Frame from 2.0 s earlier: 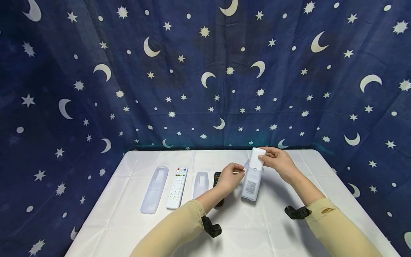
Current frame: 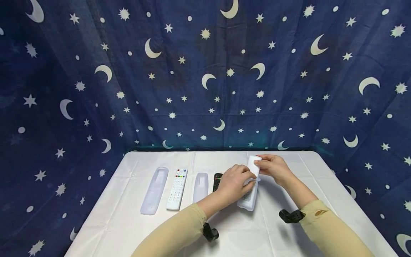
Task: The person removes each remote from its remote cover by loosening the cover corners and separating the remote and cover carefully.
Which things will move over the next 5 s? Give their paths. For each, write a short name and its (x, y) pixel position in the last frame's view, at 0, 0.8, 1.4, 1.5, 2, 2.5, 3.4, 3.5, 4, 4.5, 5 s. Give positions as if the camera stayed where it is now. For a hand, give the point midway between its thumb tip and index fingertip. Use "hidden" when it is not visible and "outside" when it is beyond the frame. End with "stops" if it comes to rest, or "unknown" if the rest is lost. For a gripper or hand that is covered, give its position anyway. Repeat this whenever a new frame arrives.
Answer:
white remote control: (252, 178) (253, 164) (253, 174) (254, 175) (254, 182) (255, 180) (253, 180) (253, 179) stops
long translucent remote cover: (252, 192) (246, 206) (254, 205) (254, 205) (253, 194) stops
left hand: (257, 181) (258, 182) (263, 190) (263, 193) (250, 179) (246, 179) (245, 180) (245, 180) (247, 182) (246, 184) (255, 182)

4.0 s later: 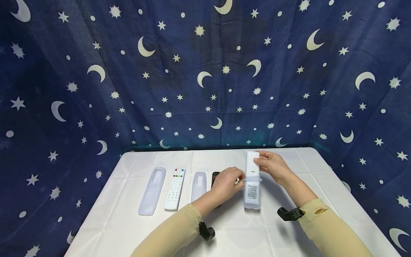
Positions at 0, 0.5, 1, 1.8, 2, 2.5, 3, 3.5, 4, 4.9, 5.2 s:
long translucent remote cover: (252, 190) (251, 190) (250, 192) (251, 199) (250, 198) (249, 191) stops
left hand: (244, 181) (244, 182) (252, 180) (256, 187) (256, 187) (242, 180) (243, 180) (242, 183) (251, 183) (250, 185) (241, 182)

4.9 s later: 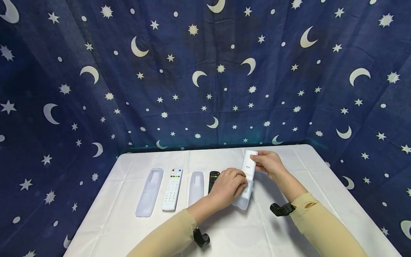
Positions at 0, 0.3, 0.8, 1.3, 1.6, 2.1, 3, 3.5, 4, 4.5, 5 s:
left hand: (246, 184) (238, 181) (241, 183) (238, 184) (242, 181) (247, 187) (239, 184) (240, 186) (239, 189) (244, 188) (244, 187)

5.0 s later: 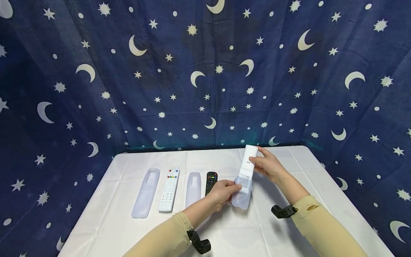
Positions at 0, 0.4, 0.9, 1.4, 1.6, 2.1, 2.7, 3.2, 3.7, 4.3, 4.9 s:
long translucent remote cover: (243, 191) (242, 192) (241, 192) (242, 194) (242, 194) (241, 192) (242, 192) (246, 192) (245, 193) (246, 199) (246, 193)

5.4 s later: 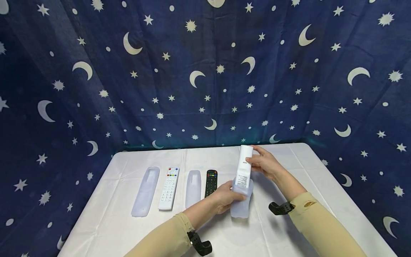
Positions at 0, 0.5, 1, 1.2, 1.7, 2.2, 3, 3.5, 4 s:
white remote control: (244, 167) (245, 167) (246, 169) (247, 170) (246, 170) (247, 170) (259, 154) (260, 155) (260, 157)
long translucent remote cover: (242, 197) (240, 198) (241, 205) (242, 205) (242, 204) (243, 205) (243, 205) (241, 201) (240, 193)
left hand: (246, 194) (245, 194) (246, 195) (246, 198) (244, 197) (245, 197) (242, 199) (240, 192) (237, 185)
right hand: (250, 153) (250, 152) (251, 155) (250, 157) (249, 159) (250, 157) (266, 144) (267, 144) (264, 149)

